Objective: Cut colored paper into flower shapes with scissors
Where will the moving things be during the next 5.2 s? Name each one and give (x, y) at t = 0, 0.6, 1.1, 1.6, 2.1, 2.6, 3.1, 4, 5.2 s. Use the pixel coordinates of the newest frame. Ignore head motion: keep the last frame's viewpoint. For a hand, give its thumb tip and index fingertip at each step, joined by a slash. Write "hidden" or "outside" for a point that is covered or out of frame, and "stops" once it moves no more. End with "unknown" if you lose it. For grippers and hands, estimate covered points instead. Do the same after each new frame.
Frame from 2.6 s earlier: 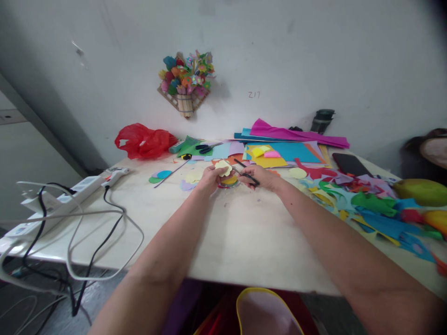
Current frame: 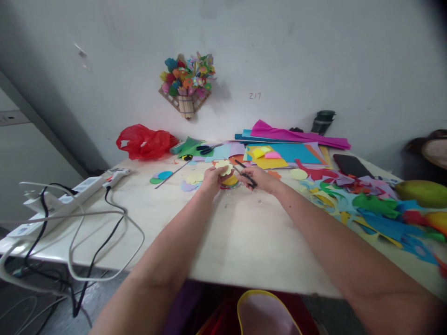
left hand: (229, 167)/(226, 164) (234, 169)/(229, 167) (231, 168)/(227, 168) (233, 168)/(225, 171) (231, 168)/(224, 171) (229, 167)/(222, 170) (234, 171)/(228, 171) (238, 172)/(235, 172) (229, 169)/(229, 165)
right hand: (233, 179)/(240, 180) (233, 178)/(241, 180) (234, 179)/(241, 181) (234, 179)/(240, 181) (233, 180)/(240, 180) (233, 180)/(240, 181) (235, 178)/(238, 175) (234, 175)/(239, 168) (236, 178)/(244, 182)

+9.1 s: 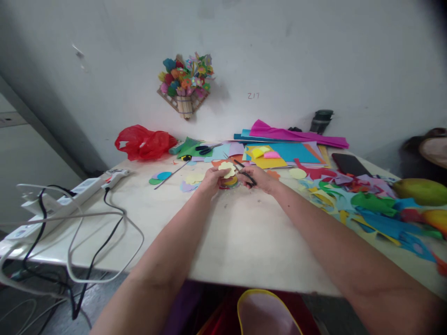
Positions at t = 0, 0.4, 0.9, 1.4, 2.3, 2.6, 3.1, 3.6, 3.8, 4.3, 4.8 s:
right hand: (233, 179)/(239, 178) (234, 176)/(240, 178) (234, 178)/(240, 180) (234, 176)/(238, 179) (232, 177)/(237, 178) (231, 177)/(237, 178) (231, 177)/(238, 178) (236, 175)/(242, 179) (236, 176)/(244, 181) (239, 180)/(246, 184) (239, 183)/(246, 184)

